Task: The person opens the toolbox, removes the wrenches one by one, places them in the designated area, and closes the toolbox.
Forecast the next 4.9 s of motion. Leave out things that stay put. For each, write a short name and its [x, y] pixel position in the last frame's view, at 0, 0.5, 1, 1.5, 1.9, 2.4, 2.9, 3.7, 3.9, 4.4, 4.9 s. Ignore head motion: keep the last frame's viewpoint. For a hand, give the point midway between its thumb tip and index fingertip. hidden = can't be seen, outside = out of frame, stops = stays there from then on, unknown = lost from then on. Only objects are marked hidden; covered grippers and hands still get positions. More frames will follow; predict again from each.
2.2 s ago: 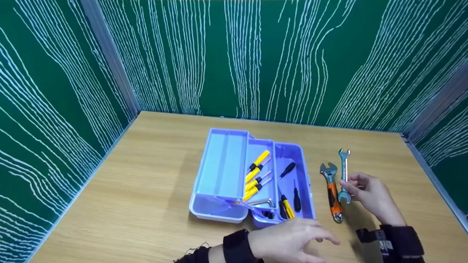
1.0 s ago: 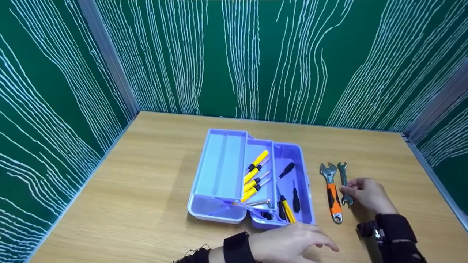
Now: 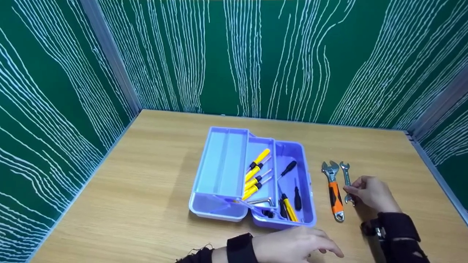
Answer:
purple toolbox with white lid and pink handle: [255, 179] [255, 179] [255, 179] [255, 179] [255, 179] [255, 179] [251, 179] [243, 180] [244, 180] stops
left hand: [345, 262] [329, 251] [274, 211] [189, 156] [193, 170] [208, 176] [210, 179] [195, 174] [195, 170] [195, 168] [200, 166]
right hand: [357, 189] [343, 175] [321, 175] [316, 177] [317, 177] [317, 178] [313, 179] [305, 180] stops

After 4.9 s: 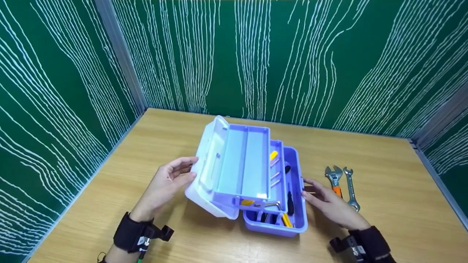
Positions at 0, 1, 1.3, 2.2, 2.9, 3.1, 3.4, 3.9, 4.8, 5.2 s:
purple toolbox with white lid and pink handle: [252, 179] [259, 177] [261, 177] [268, 177] [274, 179] [274, 180] [276, 182] stops
left hand: [206, 165] [232, 170] [239, 171] [268, 175] [299, 189] [303, 193] [308, 198] [313, 207] [311, 203] [270, 156]

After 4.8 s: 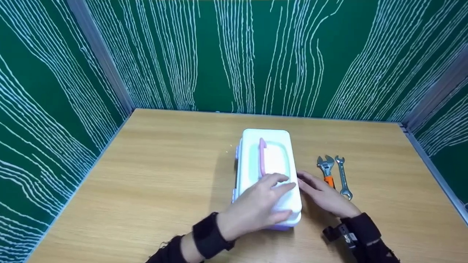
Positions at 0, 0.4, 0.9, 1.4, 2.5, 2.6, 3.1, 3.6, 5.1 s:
left hand: [302, 195] [259, 151] [255, 153] [256, 154] [256, 154] [257, 154] [256, 154] [255, 154] [282, 161]
right hand: [303, 173] [302, 176] [308, 172] [313, 163] [305, 168] stops

